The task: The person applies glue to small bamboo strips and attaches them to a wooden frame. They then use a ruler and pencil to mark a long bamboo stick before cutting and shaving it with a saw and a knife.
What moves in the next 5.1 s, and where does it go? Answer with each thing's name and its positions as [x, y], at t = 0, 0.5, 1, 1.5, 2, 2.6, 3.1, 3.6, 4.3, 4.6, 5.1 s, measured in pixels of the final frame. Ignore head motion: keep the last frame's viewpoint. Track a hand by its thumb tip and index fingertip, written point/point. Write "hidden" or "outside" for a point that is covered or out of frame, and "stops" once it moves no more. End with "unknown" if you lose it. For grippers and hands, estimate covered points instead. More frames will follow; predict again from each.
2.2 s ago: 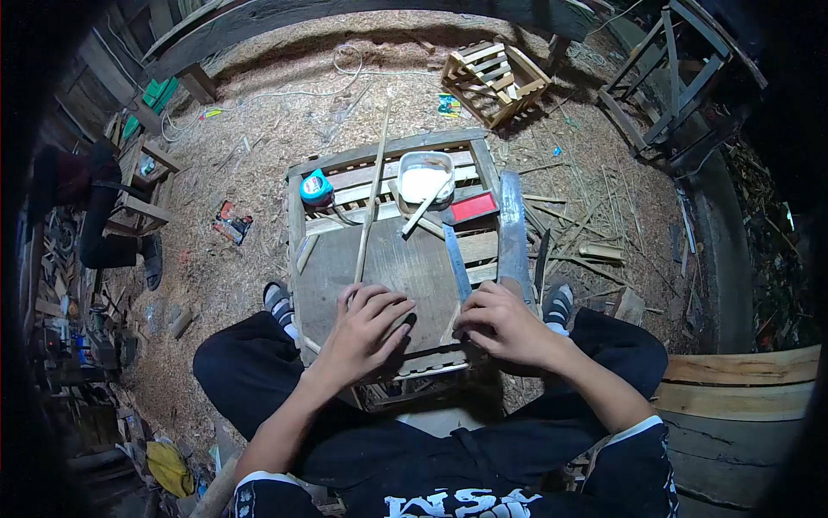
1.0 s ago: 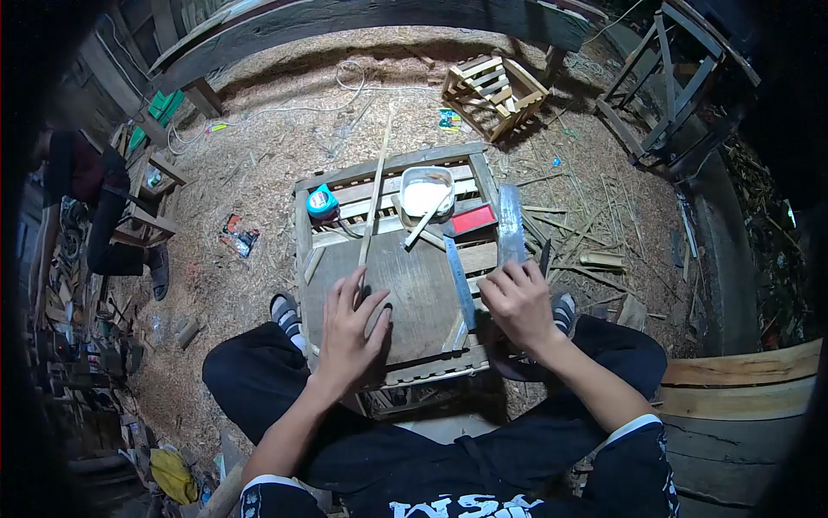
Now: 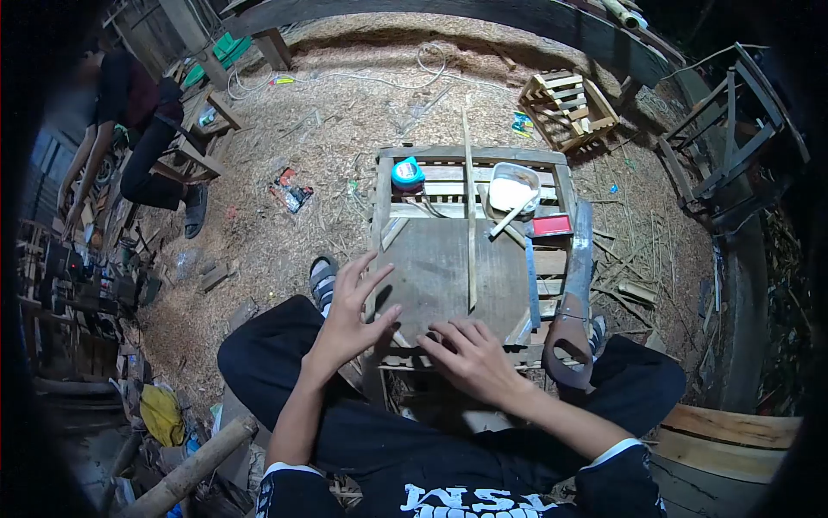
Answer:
left hand: [395, 307]/[392, 265] [386, 330]/[380, 285] [388, 330]/[385, 289] [386, 328]/[380, 288] [382, 317]/[375, 279] [382, 314]/[372, 279] [382, 311]/[366, 277] [382, 313]/[367, 281] [411, 300]/[407, 271] [451, 298]/[457, 270] [462, 297]/[477, 275]
right hand: [439, 357]/[423, 334] [420, 361]/[400, 336] [417, 360]/[401, 335] [414, 355]/[401, 335] [415, 353]/[399, 333] [413, 356]/[400, 335] [410, 356]/[396, 334] [400, 351]/[393, 328] [459, 309]/[464, 276] [488, 305]/[470, 282] [495, 321]/[475, 308]

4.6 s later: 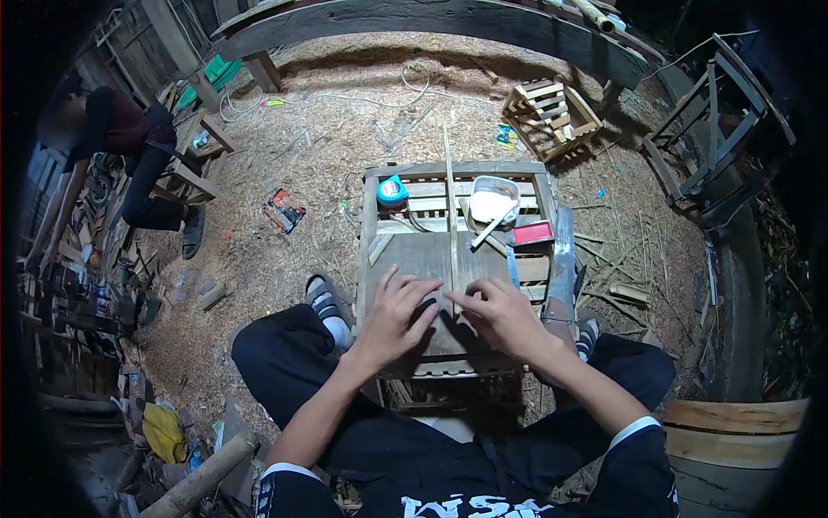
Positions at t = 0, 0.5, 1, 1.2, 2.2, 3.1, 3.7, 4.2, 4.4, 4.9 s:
long thin bamboo stick: [453, 214] [454, 223] [454, 227] [456, 225] [513, 269] [464, 426] [455, 431] [391, 361] stops
left hand: [434, 308]/[439, 280] [446, 307]/[458, 284] [450, 316]/[468, 299] [451, 314]/[464, 303] [453, 308]/[460, 287] [353, 350]/[354, 335] [355, 356]/[360, 338] [360, 348]/[361, 332] stops
right hand: [471, 312]/[452, 291] [479, 328]/[459, 316] [480, 345]/[460, 332] [482, 345]/[463, 332] [472, 352]/[457, 345] [392, 369]/[376, 341] [384, 372]/[368, 344] [404, 388]/[391, 363] stops

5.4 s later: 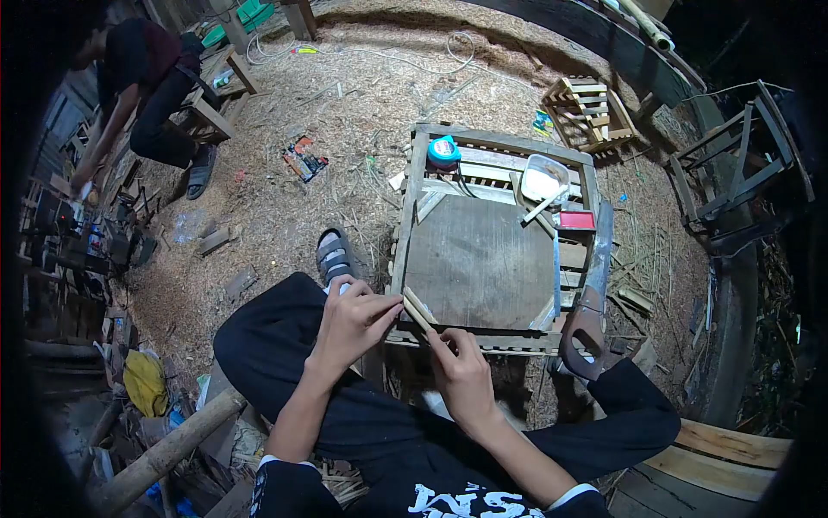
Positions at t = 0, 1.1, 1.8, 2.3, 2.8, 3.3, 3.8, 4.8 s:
long thin bamboo stick: [424, 325] [425, 325] [425, 325] [423, 323] [423, 322] [423, 323] [422, 322] [561, 387]
left hand: [399, 306]/[398, 296] [403, 311]/[399, 293] [411, 308]/[396, 302] [412, 307]/[396, 304] [413, 308]/[396, 304] [414, 308]/[396, 304] [414, 308]/[395, 305] [448, 322]/[446, 306]
right hand: [439, 358]/[431, 327] [434, 348]/[432, 326] [431, 347]/[431, 325] [430, 349]/[429, 321] [430, 349]/[429, 320] [431, 348]/[425, 320] [432, 352]/[425, 326] [476, 334]/[480, 325]

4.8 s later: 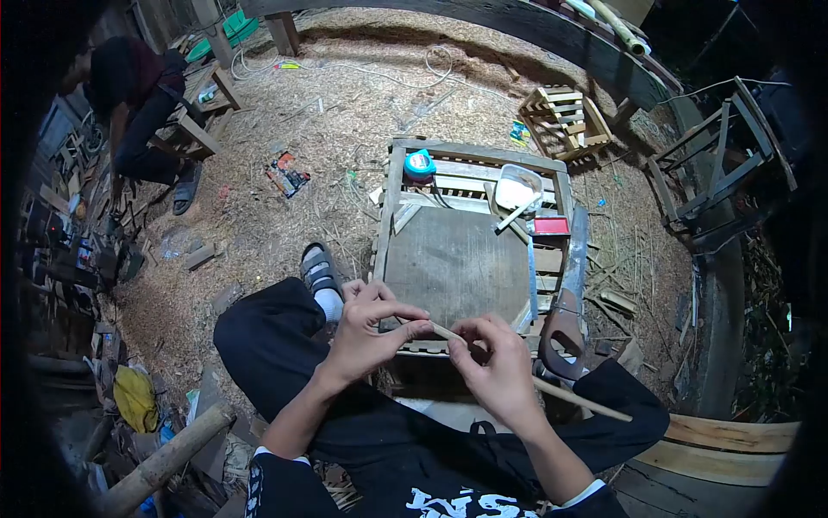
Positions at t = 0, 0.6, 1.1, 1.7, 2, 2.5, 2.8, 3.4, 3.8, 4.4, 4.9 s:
long thin bamboo stick: [538, 385] [457, 334] [458, 332] [457, 333] [457, 333] [538, 371] [579, 369] [599, 338] [584, 346] [573, 277] [549, 302]
left hand: [425, 327]/[422, 312] [444, 323]/[442, 306] [446, 320]/[442, 305] [446, 323]/[442, 308] [444, 313]/[440, 300] [508, 296]/[497, 284] [569, 282]/[559, 284] [602, 261]/[598, 269] [621, 234]/[617, 240] [570, 280]/[562, 286] [544, 307]/[536, 314]
right hand: [452, 337]/[455, 329] [461, 336]/[458, 331] [456, 337]/[453, 330] [456, 337]/[455, 330] [449, 340]/[449, 326] [527, 297]/[519, 287] [582, 289]/[577, 279] [611, 297]/[607, 286] [623, 292]/[621, 278] [611, 297]/[611, 285] [548, 347]/[566, 321]

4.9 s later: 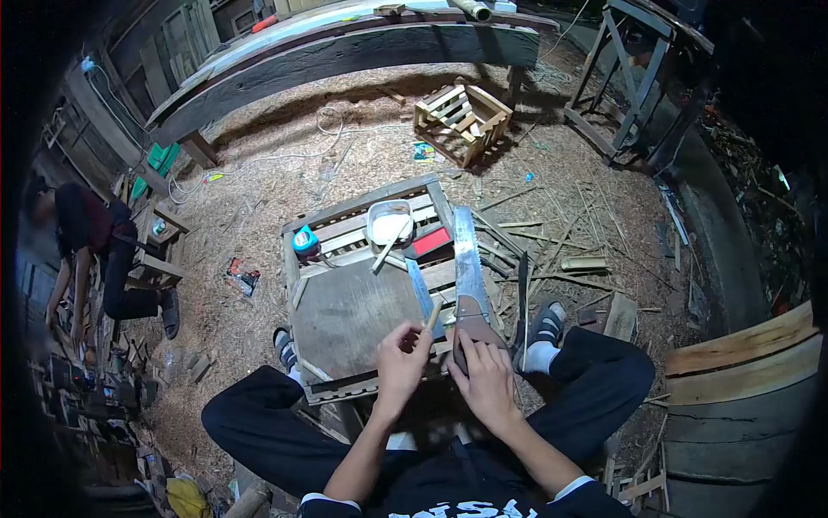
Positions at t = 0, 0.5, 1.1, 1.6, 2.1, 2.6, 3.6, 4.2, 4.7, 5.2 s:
long thin bamboo stick: [432, 319] [488, 309] [500, 303] [497, 305] [493, 312] [492, 311] hidden hidden hidden hidden
hand saw with brown handle: [470, 289] [525, 313] [514, 313] [504, 313] [499, 322] [497, 321] [497, 326] [498, 330] [503, 338] [502, 337]
left hand: [426, 326]/[425, 333] [485, 317]/[477, 313] [497, 311]/[488, 305] [494, 317]/[490, 308] stops
right hand: [454, 358]/[462, 329] [518, 343]/[539, 332] [526, 353]/[542, 342] [524, 371]/[534, 357] [522, 379]/[536, 365] [513, 366]/[521, 345] [514, 370]/[526, 345] [514, 379]/[525, 356] [517, 383]/[530, 358] [519, 385]/[530, 361]

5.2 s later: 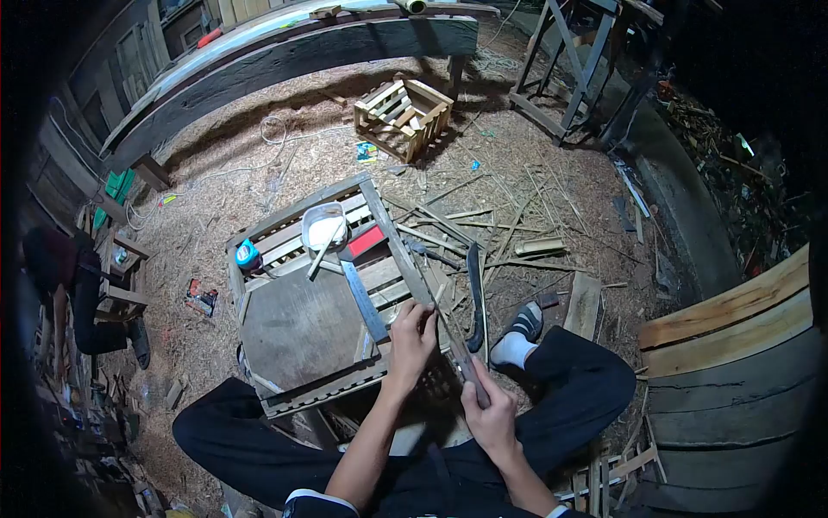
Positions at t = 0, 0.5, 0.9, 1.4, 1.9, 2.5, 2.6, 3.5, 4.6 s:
right hand: [467, 381]/[477, 355] [466, 376]/[476, 350] [471, 380]/[480, 354] [475, 388]/[484, 361] [462, 371]/[471, 349] [471, 376]/[479, 351] [473, 382]/[479, 358] [464, 363]/[471, 343] [476, 384]/[483, 364]

